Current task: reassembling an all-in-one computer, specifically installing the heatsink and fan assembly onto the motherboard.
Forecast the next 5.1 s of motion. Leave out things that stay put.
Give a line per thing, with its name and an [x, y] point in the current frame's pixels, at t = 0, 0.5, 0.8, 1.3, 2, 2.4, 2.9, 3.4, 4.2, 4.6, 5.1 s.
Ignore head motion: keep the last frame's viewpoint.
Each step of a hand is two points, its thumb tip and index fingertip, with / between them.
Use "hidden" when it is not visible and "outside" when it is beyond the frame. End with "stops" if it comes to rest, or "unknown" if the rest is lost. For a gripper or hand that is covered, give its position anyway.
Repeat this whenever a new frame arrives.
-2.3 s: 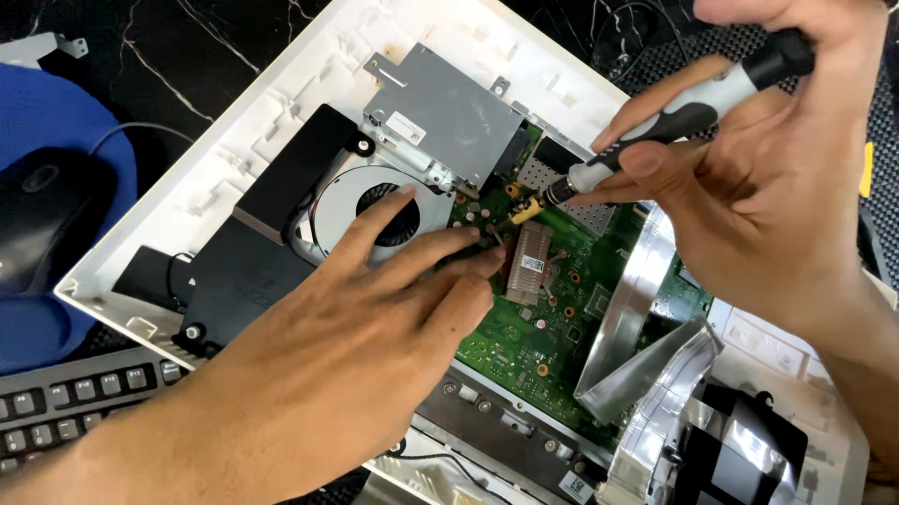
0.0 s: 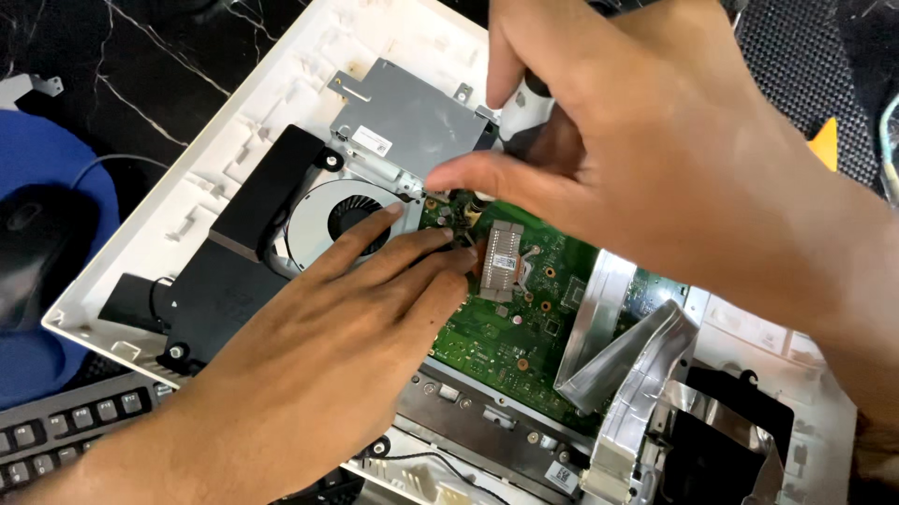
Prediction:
grey and black precision screwdriver: hidden [487, 142] [496, 149] [515, 148] [519, 165] [511, 182] [623, 182] [814, 340] [822, 360] [797, 354] [770, 356]
small black screw: hidden hidden hidden hidden hidden hidden hidden [543, 278] [648, 320] [624, 300] [630, 305]
left hand: [391, 325]/[475, 277] [392, 327]/[470, 280] [400, 321]/[474, 279] [390, 336]/[478, 281] [384, 344]/[481, 283] [390, 342]/[481, 286] [405, 336]/[448, 347] [523, 280]/[552, 297] [630, 331]/[653, 330] [605, 318]/[633, 301] [606, 333]/[631, 316]

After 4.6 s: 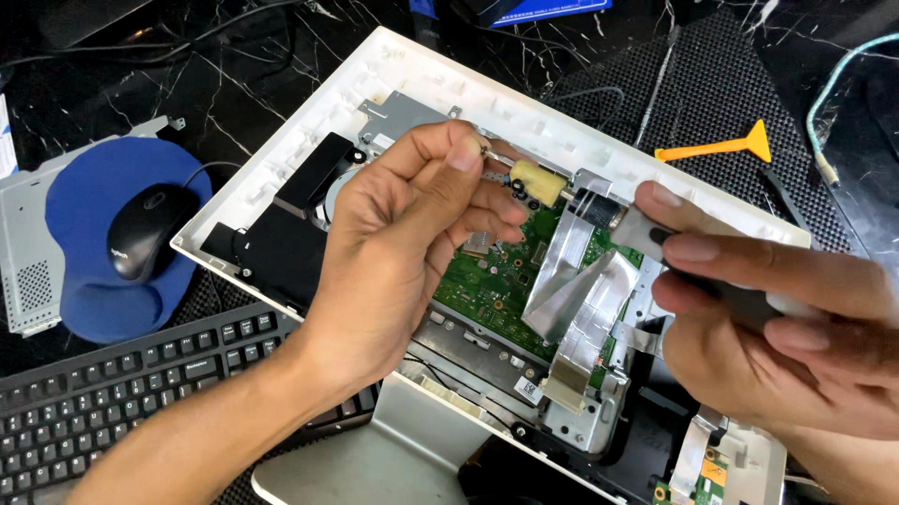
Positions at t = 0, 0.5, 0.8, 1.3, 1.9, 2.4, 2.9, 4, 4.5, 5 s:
grey and black precision screwdriver: [663, 244] [650, 252] [672, 251] [682, 186] [603, 143] [598, 144] [559, 153] [551, 148] [566, 135] [554, 141]
left hand: [468, 155]/[496, 161] [468, 162]/[494, 168] [476, 179]/[500, 169] [480, 230]/[500, 189] [498, 273]/[489, 236] [469, 253]/[497, 228] [475, 250]/[494, 233] [452, 252]/[499, 221] [446, 252]/[498, 226] [443, 255]/[503, 221]
right hand: [685, 308]/[674, 234] [752, 361]/[671, 266] [766, 329]/[705, 269] [686, 177]/[677, 167] [580, 153]/[621, 96] [573, 157]/[614, 102] [547, 164]/[565, 133] [544, 176]/[532, 123] [519, 170]/[558, 124] [511, 171]/[546, 135]

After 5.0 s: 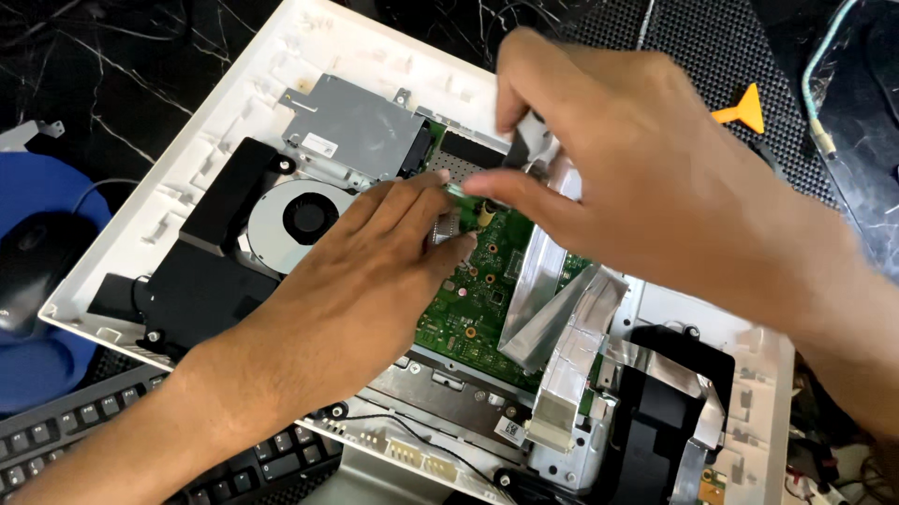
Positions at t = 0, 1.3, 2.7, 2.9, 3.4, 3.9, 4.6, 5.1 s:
grey and black precision screwdriver: [523, 150] [512, 166] [732, 207] [743, 255] [742, 311] [697, 304] [701, 282] [676, 290]
left hand: [401, 281]/[468, 235] [395, 280]/[466, 236] [508, 354]/[514, 286] [526, 378]/[525, 354] [473, 317]/[498, 309] [393, 282]/[463, 259] [467, 246]/[483, 247] [399, 266]/[478, 241]
right hand: [471, 189]/[511, 146] [464, 188]/[501, 154] [780, 171]/[733, 221] [814, 233]/[886, 164] [726, 279]/[875, 319] [651, 270]/[796, 311] [700, 266]/[827, 307] [669, 276]/[793, 312]

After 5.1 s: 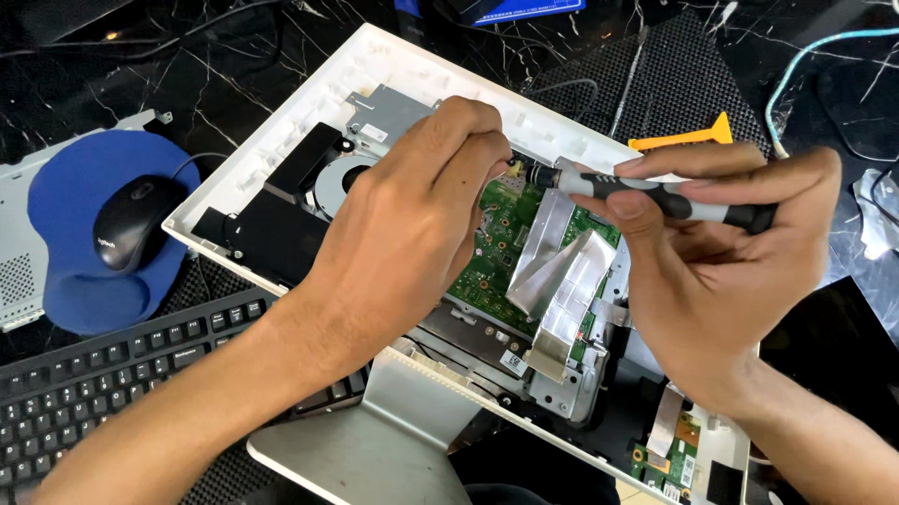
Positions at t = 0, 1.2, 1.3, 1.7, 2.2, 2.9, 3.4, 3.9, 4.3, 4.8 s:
grey and black precision screwdriver: [629, 192] [618, 196] [619, 197] [623, 199] [621, 197] [627, 186] [667, 190] [663, 204] [670, 215] [671, 222]
small black screw: hidden hidden hidden hidden hidden hidden [484, 135] [482, 141] [482, 154] [484, 165]
left hand: [439, 187]/[497, 158] [413, 212]/[482, 186] [439, 196]/[488, 181] [479, 182]/[495, 172] [456, 177]/[488, 162] [482, 154]/[489, 155] [464, 145]/[453, 92] [475, 161]/[477, 108] [479, 171]/[473, 133] [480, 189]/[480, 151]
right hand: [624, 182]/[703, 199] [609, 185]/[687, 195] [615, 185]/[691, 196] [622, 189]/[699, 202] [612, 190]/[692, 206] [625, 177]/[703, 193] [700, 185]/[779, 206] [699, 181]/[788, 227] [701, 200]/[774, 238] [704, 248]/[719, 218]

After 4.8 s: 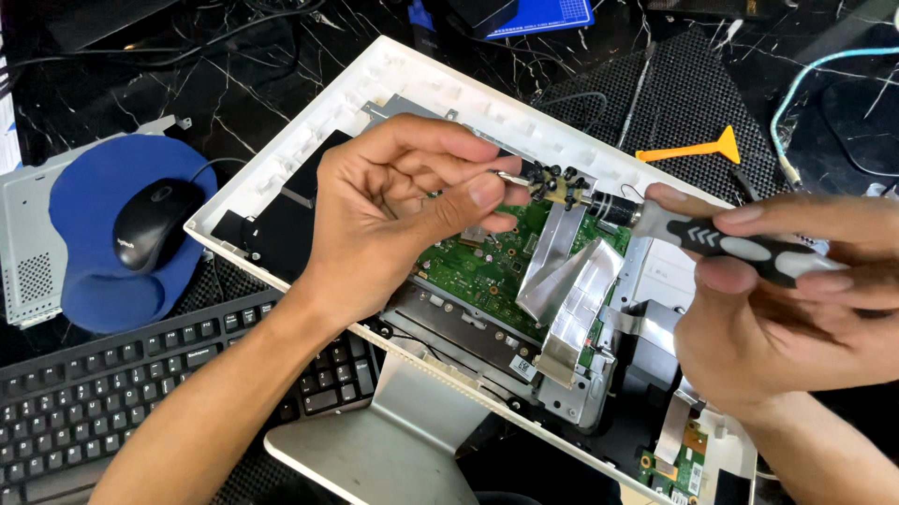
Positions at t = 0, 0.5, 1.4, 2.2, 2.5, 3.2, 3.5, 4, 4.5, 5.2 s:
grey and black precision screwdriver: [677, 230] [700, 250] [692, 220] [674, 195] [652, 174] [517, 152] [515, 153] [496, 160] [472, 157] [466, 154]
small black screw: [496, 173] [500, 187] [499, 196] [484, 200] [502, 195] hidden hidden hidden hidden hidden
left hand: [492, 195]/[493, 159] [495, 198]/[491, 178] [466, 184]/[488, 188] [472, 209]/[476, 191] [440, 215]/[458, 156] [403, 248]/[411, 223] [415, 271]/[410, 237] [414, 271]/[413, 244] [402, 257]/[407, 231] [402, 257]/[412, 225]
right hand: [708, 255]/[723, 227] [761, 241]/[742, 276] [740, 207]/[739, 211] [732, 197]/[708, 191] [693, 153]/[682, 148] [527, 146]/[529, 94] [526, 146]/[527, 99] [491, 170]/[499, 129] [456, 177]/[470, 137] [431, 190]/[460, 142]

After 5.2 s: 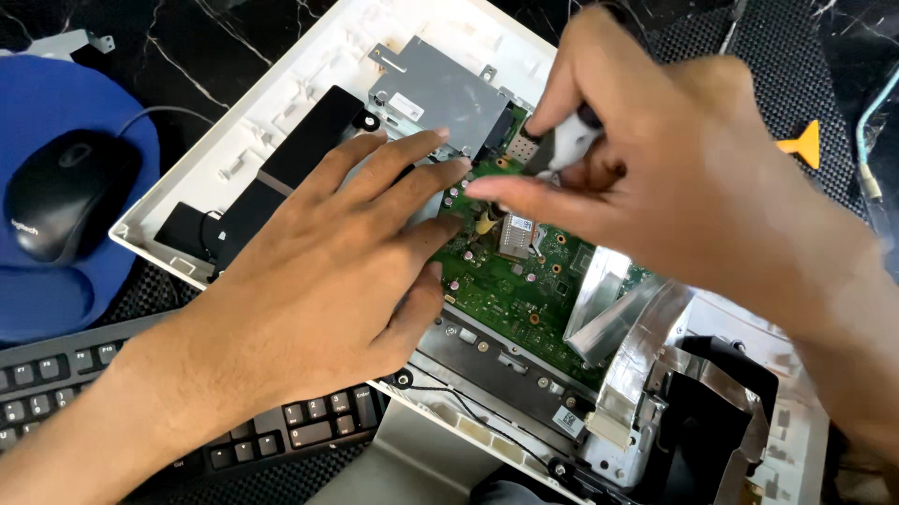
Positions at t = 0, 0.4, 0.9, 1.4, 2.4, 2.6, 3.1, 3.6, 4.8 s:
grey and black precision screwdriver: [551, 154] [534, 163] [542, 183] [552, 187] [545, 185] [535, 185] [540, 182] [687, 168] [679, 184]
left hand: [435, 282]/[444, 231] [446, 286]/[446, 242] [438, 279]/[445, 239] [436, 274]/[457, 224] [432, 263]/[464, 183] [432, 271]/[463, 194] [427, 268]/[465, 194] [437, 267]/[477, 192] [473, 282]/[528, 222]
right hand: [489, 199]/[545, 135] [488, 214]/[525, 153] [482, 233]/[541, 166] [474, 231]/[542, 172] [497, 217]/[539, 178] [493, 217]/[530, 156] [485, 202]/[538, 170] [645, 170]/[687, 158] [666, 192]/[720, 160]

